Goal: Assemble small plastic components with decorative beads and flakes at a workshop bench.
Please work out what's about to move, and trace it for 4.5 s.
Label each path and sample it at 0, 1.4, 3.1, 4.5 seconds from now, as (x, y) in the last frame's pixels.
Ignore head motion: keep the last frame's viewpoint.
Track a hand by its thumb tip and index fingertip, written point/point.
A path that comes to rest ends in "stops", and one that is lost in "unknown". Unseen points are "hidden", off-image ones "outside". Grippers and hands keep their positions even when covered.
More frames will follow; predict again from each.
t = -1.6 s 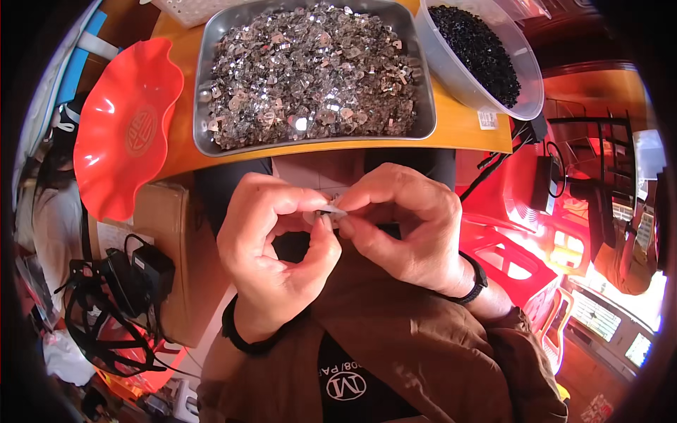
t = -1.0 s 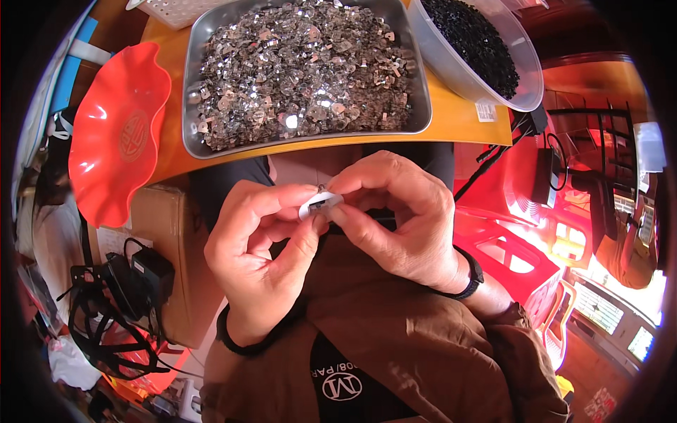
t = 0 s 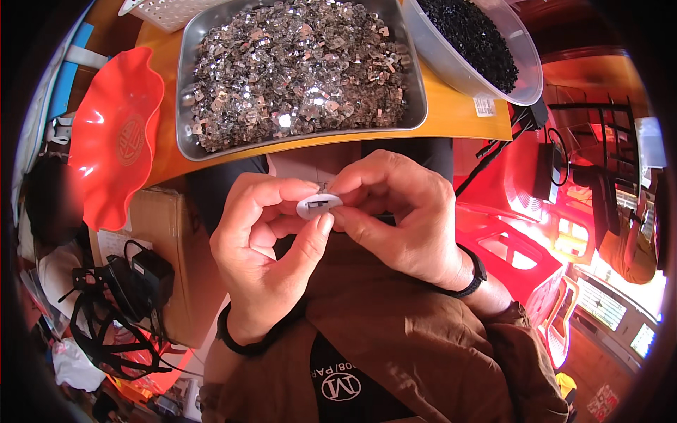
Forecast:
round white plastic cap: hidden hidden (339, 204) (310, 206)
left hand: (323, 215)/(311, 191) (260, 209)/(255, 189) (333, 229)/(331, 170) (297, 215)/(299, 191)
right hand: (340, 215)/(338, 191) outside (364, 211)/(379, 204) unknown

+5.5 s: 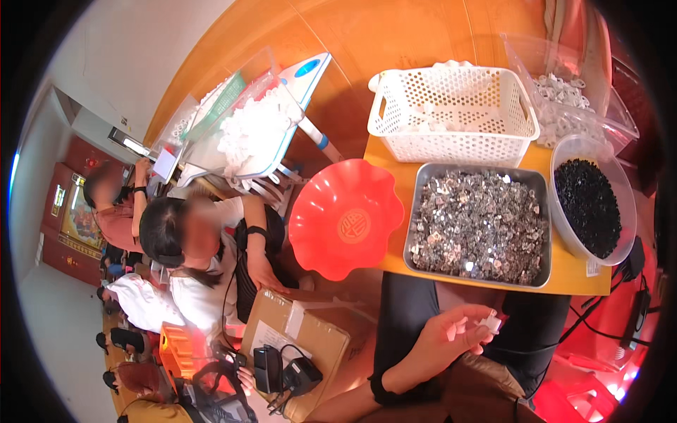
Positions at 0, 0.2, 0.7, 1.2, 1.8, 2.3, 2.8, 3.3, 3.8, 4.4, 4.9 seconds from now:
round white plastic cap: (491, 324) (489, 329) (492, 321) (485, 319) (465, 305) (463, 306) (449, 303) (441, 305) (452, 305) (477, 326) (481, 322)
small silver metal clip: hidden hidden hidden hidden hidden hidden hidden hidden (501, 267) (494, 295) (485, 320)
left hand: (483, 330)/(491, 311) (482, 338)/(491, 319) (484, 322)/(495, 300) (469, 320)/(479, 302) (456, 309)/(460, 293) (453, 305)/(458, 291) (438, 299)/(450, 292) (425, 294)/(442, 293) (441, 299)/(452, 290) (483, 322)/(484, 321) (479, 312)/(477, 317)
right hand: (571, 304)/(536, 250) (570, 313)/(540, 266) (516, 379)/(489, 350) outside (542, 359)/(538, 345) (562, 327)/(564, 321) (550, 321)/(548, 313) (508, 232)/(507, 232) (510, 268)/(509, 261) (502, 324)/(504, 311) (488, 334)/(498, 315)

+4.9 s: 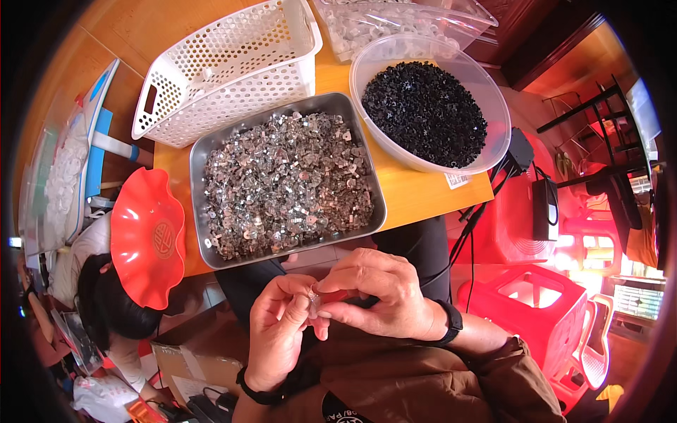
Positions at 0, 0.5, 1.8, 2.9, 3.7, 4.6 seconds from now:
round white plastic cap: (311, 302) (315, 295) (318, 305) (326, 314) (328, 316) (330, 309)
small silver metal clip: (315, 299) (329, 291) (339, 306) (324, 324) (322, 324) hidden
left hand: (300, 294)/(308, 296) (307, 301)/(316, 275) (312, 322)/(307, 278) (309, 317)/(319, 291) (313, 314)/(322, 295) (318, 317)/(321, 293)
right hand: (328, 312)/(328, 289) (337, 296)/(337, 284) (348, 313)/(352, 300) (336, 325)/(329, 314) (343, 328)/(330, 316) (345, 319)/(327, 308)

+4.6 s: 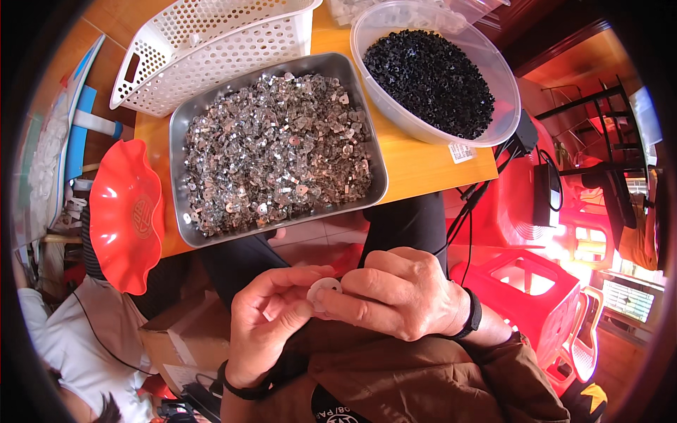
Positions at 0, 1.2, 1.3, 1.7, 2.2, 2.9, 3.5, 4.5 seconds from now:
round white plastic cap: (324, 293) (310, 291) (311, 291) (315, 294) (309, 286) (311, 295) (315, 290) (275, 272)
small silver metal clip: hidden (310, 294) (311, 295) (313, 298) (308, 290) (310, 296) (313, 293) (274, 272)
left hand: (309, 302)/(313, 274) (291, 298)/(304, 268) (298, 303)/(307, 270) (310, 313)/(308, 275) (303, 301)/(301, 268) (287, 297)/(281, 272) (312, 310)/(291, 268) (270, 285)/(261, 256)
right hand: (339, 303)/(320, 292) (330, 296)/(316, 287) (332, 296)/(319, 289) (343, 299)/(322, 289) (333, 298)/(316, 278) (325, 311)/(317, 268) (337, 302)/(332, 281) (439, 153)/(439, 135)

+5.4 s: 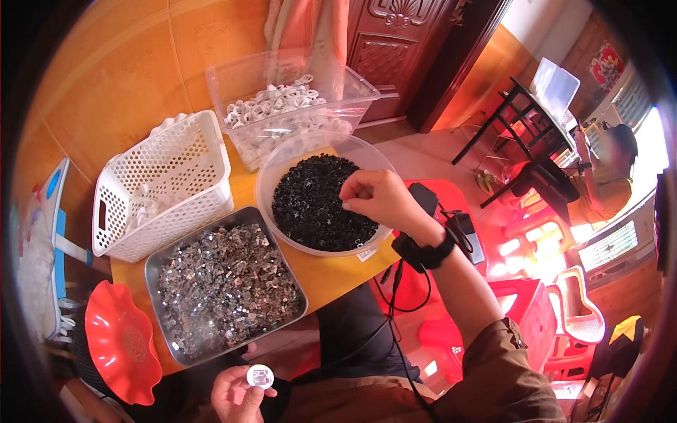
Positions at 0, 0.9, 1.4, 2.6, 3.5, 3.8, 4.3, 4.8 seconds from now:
round white plastic cap: (260, 376) (294, 379) (288, 379) stops
small black plastic piece: (343, 202) (291, 373) (286, 377) (292, 380) (289, 378) (294, 377) (290, 369) (287, 372)
left hand: (260, 387)/(246, 366) (290, 378)/(289, 371) (284, 380)/(282, 374) (289, 382)/(280, 374) (288, 382)/(278, 378) (291, 384)/(285, 373) (284, 386)/(275, 368) (291, 388)/(280, 370)
right hand: (350, 205)/(351, 200) (303, 373)/(308, 372) (301, 371)/(291, 361) (301, 378)/(301, 372) (299, 375)/(291, 368) (303, 375)/(298, 370) (301, 368)/(299, 362) (299, 370)/(296, 364)

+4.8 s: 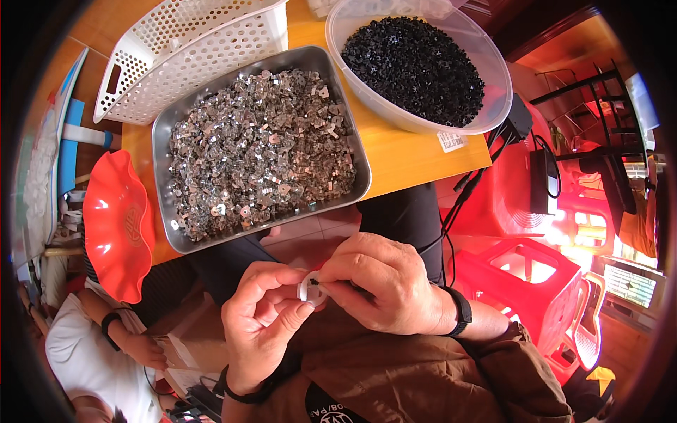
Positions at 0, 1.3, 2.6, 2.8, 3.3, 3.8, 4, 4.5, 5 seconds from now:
round white plastic cap: (312, 289) (312, 281) (316, 282) (316, 282) (318, 275) (312, 274) (313, 276) (312, 279) (319, 278)
left hand: (312, 304)/(304, 275) (317, 292)/(307, 273) (308, 289)/(298, 280) (306, 289)/(297, 281) (309, 286)/(298, 277) (300, 285)/(289, 263) (301, 286)/(293, 266) (313, 292)/(299, 275) (317, 293)/(306, 274)
right hand: (331, 281)/(330, 273) (331, 278)/(325, 269) (326, 286)/(324, 271) (325, 288)/(324, 273) (326, 282)/(329, 270) (335, 273)/(322, 250) (334, 273)/(320, 253) (321, 280)/(319, 259) (325, 280)/(325, 267)

